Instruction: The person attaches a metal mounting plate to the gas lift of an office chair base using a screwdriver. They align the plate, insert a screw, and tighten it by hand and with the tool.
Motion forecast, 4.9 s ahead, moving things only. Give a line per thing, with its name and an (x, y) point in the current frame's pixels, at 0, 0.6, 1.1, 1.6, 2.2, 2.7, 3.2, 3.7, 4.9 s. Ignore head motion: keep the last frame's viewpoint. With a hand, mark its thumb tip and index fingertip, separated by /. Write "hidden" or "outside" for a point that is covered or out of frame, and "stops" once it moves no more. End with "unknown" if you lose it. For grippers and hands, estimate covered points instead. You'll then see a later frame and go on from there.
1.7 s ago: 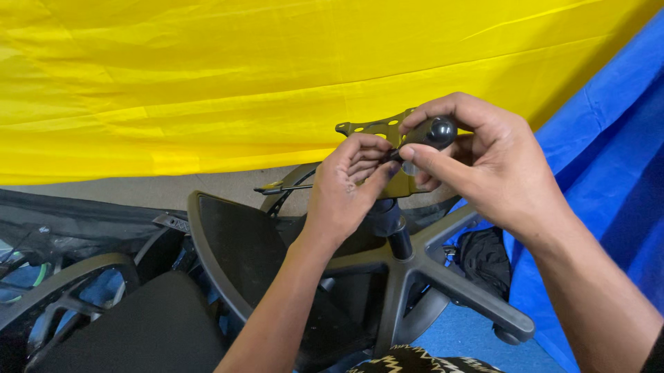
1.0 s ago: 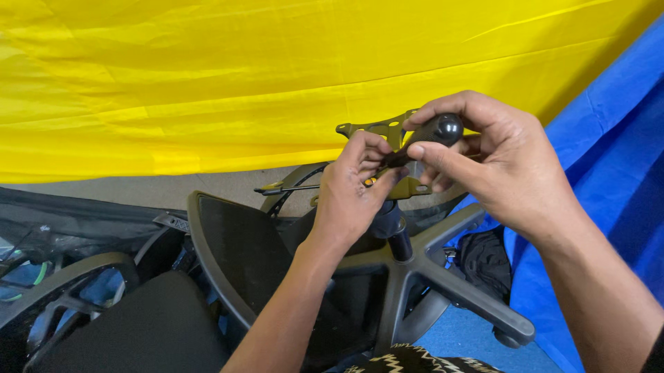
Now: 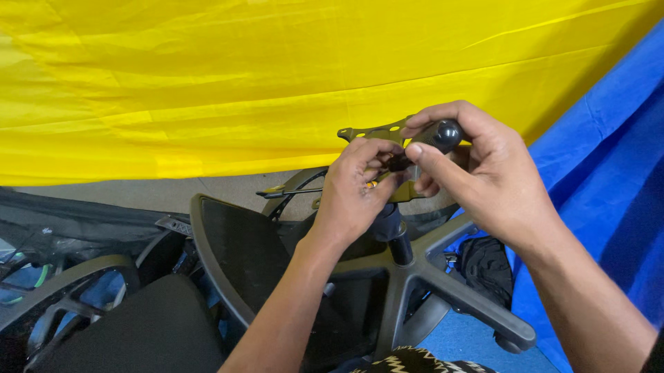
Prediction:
black-handled screwdriver: (421, 145) (420, 148) (407, 143) (403, 141) (401, 143) (397, 146) (406, 144) (402, 142) (401, 120)
left hand: (404, 176)/(402, 149) (396, 182)/(395, 150) (398, 174)/(389, 142) (396, 170)/(392, 141) (392, 170)/(389, 143) (398, 168)/(388, 143) (399, 171)/(392, 141) (394, 171)/(390, 140) (380, 166)/(378, 153)
right hand: (415, 153)/(412, 124) (403, 156)/(401, 136) (400, 162)/(398, 127) (397, 155)/(398, 124) (408, 163)/(407, 130) (402, 165)/(399, 126) (407, 160)/(410, 129) (405, 156)/(397, 125) (406, 116)/(403, 79)

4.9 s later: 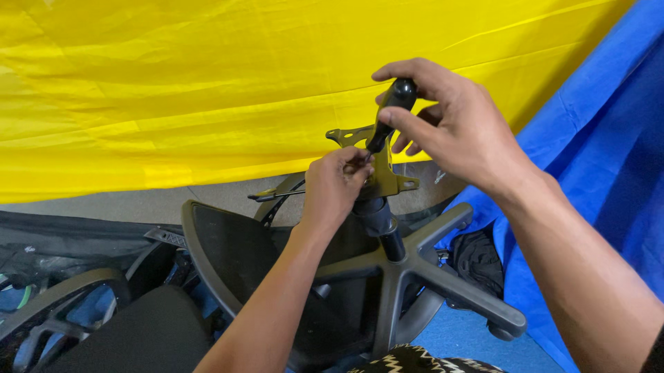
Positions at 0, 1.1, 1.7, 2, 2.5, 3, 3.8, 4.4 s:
black-handled screwdriver: (385, 123) (394, 109) (399, 112) (395, 110) (402, 115) (402, 114) (399, 111) (368, 103)
left hand: (368, 169)/(365, 156) (370, 170)/(368, 159) (370, 170)/(369, 159) (369, 168)/(369, 160) (369, 171)/(370, 162) (368, 169)/(368, 158) (395, 117)/(394, 102) (365, 105)/(369, 93)
right hand: (389, 119)/(385, 84) (402, 66)/(405, 67) (403, 58)/(430, 78) (409, 59)/(398, 61) (424, 71)/(408, 75) (409, 73)/(410, 72) (414, 79)/(404, 58) (368, 131)/(361, 110)

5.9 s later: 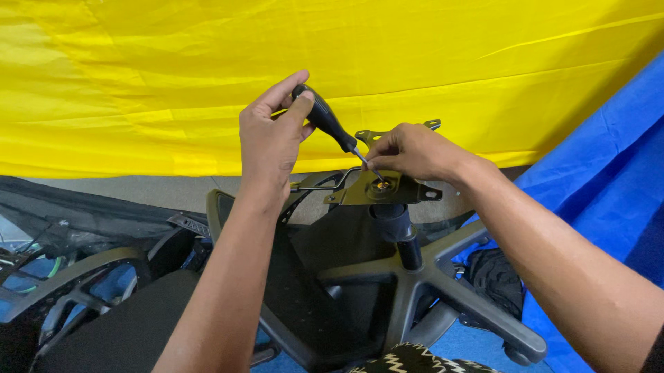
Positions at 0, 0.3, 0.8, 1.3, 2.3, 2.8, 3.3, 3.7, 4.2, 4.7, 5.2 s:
black-handled screwdriver: (334, 128) (343, 130) (360, 120) (358, 122) (358, 125) (350, 125) (343, 128) (332, 133) (331, 133) (329, 134) (320, 136)
left hand: (309, 98)/(307, 75) (317, 97)/(305, 77) (349, 95)/(335, 74) (343, 102)/(338, 73) (344, 95)/(337, 67) (337, 94)/(324, 68) (322, 109)/(315, 82) (308, 117)/(291, 96) (305, 122)/(288, 93) (306, 113)/(281, 85) (291, 117)/(288, 107)
right hand: (372, 167)/(370, 167) (355, 175)/(360, 156) (349, 142)/(365, 127) (356, 131)/(351, 117) (360, 155)/(353, 159) (355, 142)/(345, 134) (341, 138)/(336, 126) (332, 154)/(338, 152) (345, 154)/(340, 145) (343, 153)/(335, 147) (331, 146)/(322, 141)

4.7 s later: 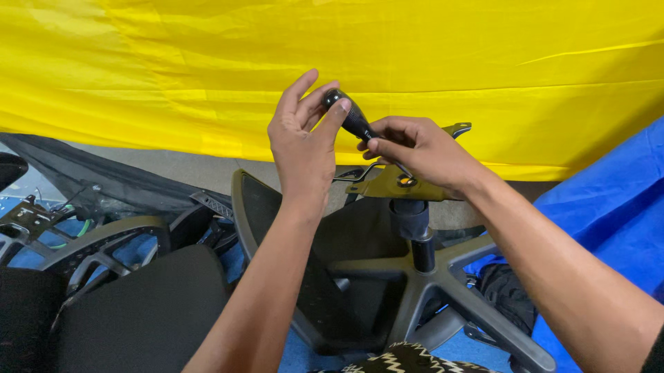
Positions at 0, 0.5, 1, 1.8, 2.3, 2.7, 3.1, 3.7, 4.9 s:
left hand: (342, 104)/(320, 75) (326, 108)/(323, 97) (328, 112)/(319, 95) (329, 107)/(322, 89) (327, 113)/(309, 93) (333, 112)/(322, 95) (332, 111)/(328, 92) (329, 114)/(324, 104) (332, 116)/(327, 106)
right hand: (372, 148)/(364, 141) (361, 140)/(352, 135) (349, 149)/(350, 146) (371, 144)/(359, 141) (361, 153)/(356, 141) (358, 153)/(364, 136) (362, 146)/(360, 144) (357, 140)/(355, 129) (360, 159)/(360, 152)

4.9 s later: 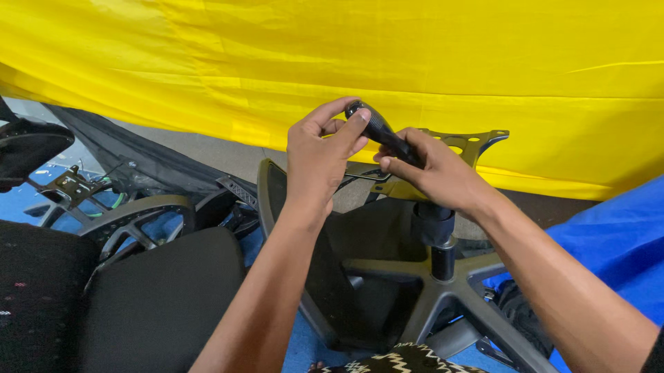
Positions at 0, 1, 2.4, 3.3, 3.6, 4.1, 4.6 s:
black-handled screwdriver: (385, 136) (386, 136) (394, 130) (398, 125) (388, 134) (393, 129) (395, 124)
left hand: (364, 116)/(358, 105) (368, 104)/(361, 95) (376, 104)/(372, 80) (371, 100)/(364, 76) (372, 101)/(363, 86) (370, 99)/(365, 98) (376, 99)/(370, 85)
right hand: (388, 160)/(388, 153) (387, 157)/(388, 148) (404, 145)/(395, 141) (416, 146)/(397, 148) (410, 158)/(402, 158) (408, 157)/(406, 151) (403, 141)/(397, 136)

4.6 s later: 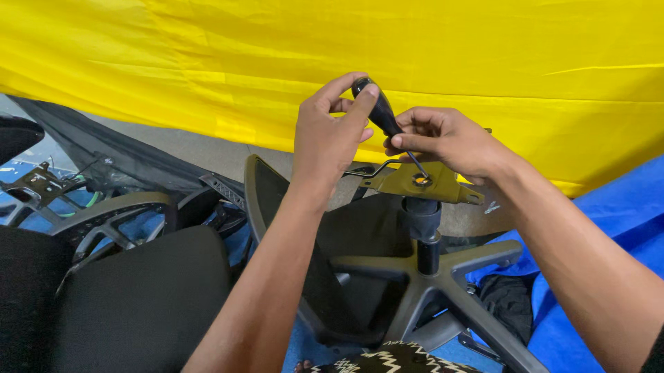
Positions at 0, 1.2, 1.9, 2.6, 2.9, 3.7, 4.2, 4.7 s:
black-handled screwdriver: (389, 123) (380, 130) (377, 139) (377, 136) (384, 128) (390, 137) (380, 132) (377, 132)
left hand: (372, 97)/(365, 84) (351, 109)/(346, 101) (362, 107)/(343, 103) (357, 111)/(346, 97) (360, 111)/(349, 91) (367, 118)/(354, 94) (368, 118)/(358, 100) (354, 127)/(348, 103)
right hand: (396, 140)/(390, 136) (392, 149)/(386, 139) (390, 161)/(390, 144) (389, 154)/(387, 141) (391, 139)/(379, 138) (387, 121)/(372, 110) (368, 146)/(369, 124) (373, 140)/(370, 118)

